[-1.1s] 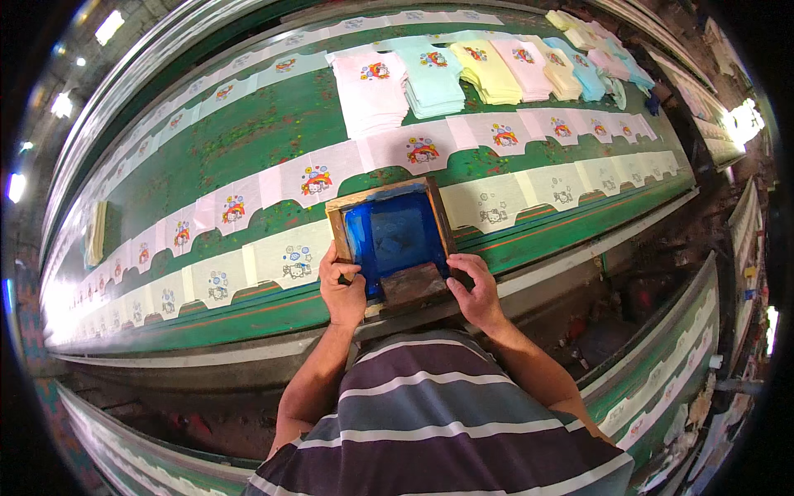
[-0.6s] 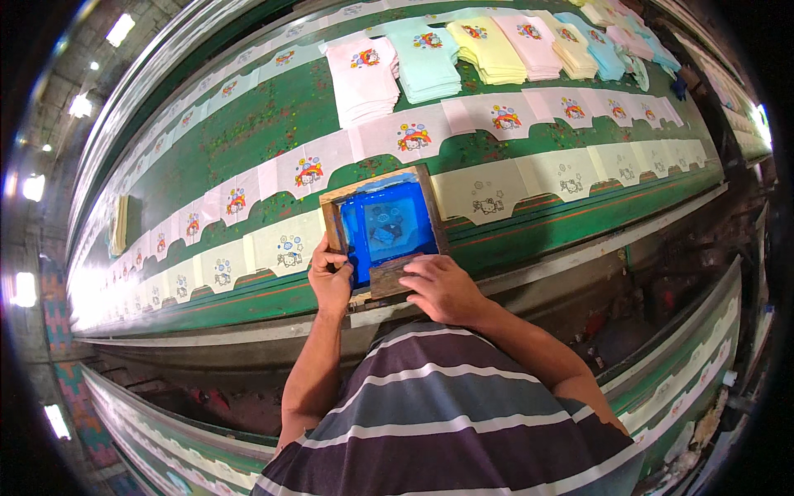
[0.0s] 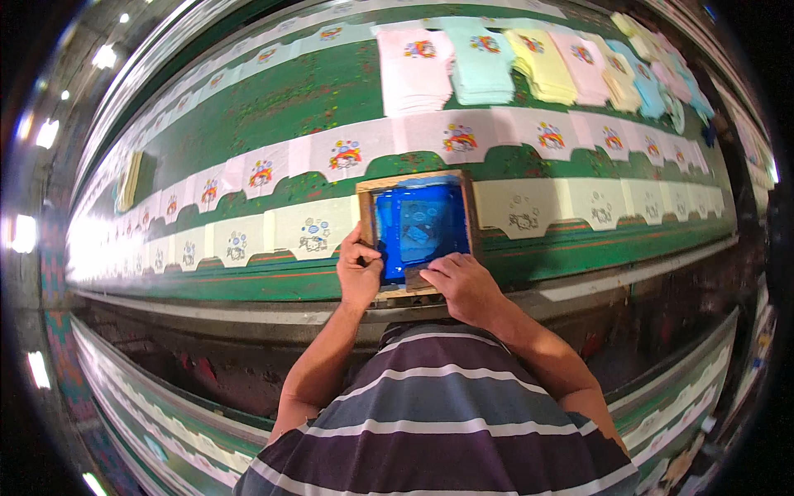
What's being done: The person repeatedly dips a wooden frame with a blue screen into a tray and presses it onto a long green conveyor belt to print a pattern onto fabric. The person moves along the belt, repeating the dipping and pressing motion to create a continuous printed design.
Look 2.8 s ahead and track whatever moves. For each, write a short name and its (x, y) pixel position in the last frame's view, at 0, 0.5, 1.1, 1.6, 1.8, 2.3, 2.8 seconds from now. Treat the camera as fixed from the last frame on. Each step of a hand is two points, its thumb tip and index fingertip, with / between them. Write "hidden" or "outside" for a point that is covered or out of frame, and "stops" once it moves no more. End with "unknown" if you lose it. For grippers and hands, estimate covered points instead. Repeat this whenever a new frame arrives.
wooden frame with blue screen: (417, 232) (425, 234) (428, 231) (434, 227) (475, 223) (506, 222) (506, 223)
wooden squeegee: (429, 278) (425, 198) (430, 274) (446, 277) (488, 270) (529, 266) (524, 259)
left hand: (379, 261)/(376, 257) (388, 262)/(387, 261) (391, 265)/(391, 262) (391, 258)/(393, 256) (433, 252)/(436, 247) (466, 251)/(466, 244) (468, 252)/(468, 247)
right hand: (441, 286)/(425, 271) (441, 204)/(423, 194) (446, 289)/(425, 273) (485, 277)/(490, 257) (523, 274)/(529, 255) (551, 283)/(554, 264) (534, 272)/(522, 256)

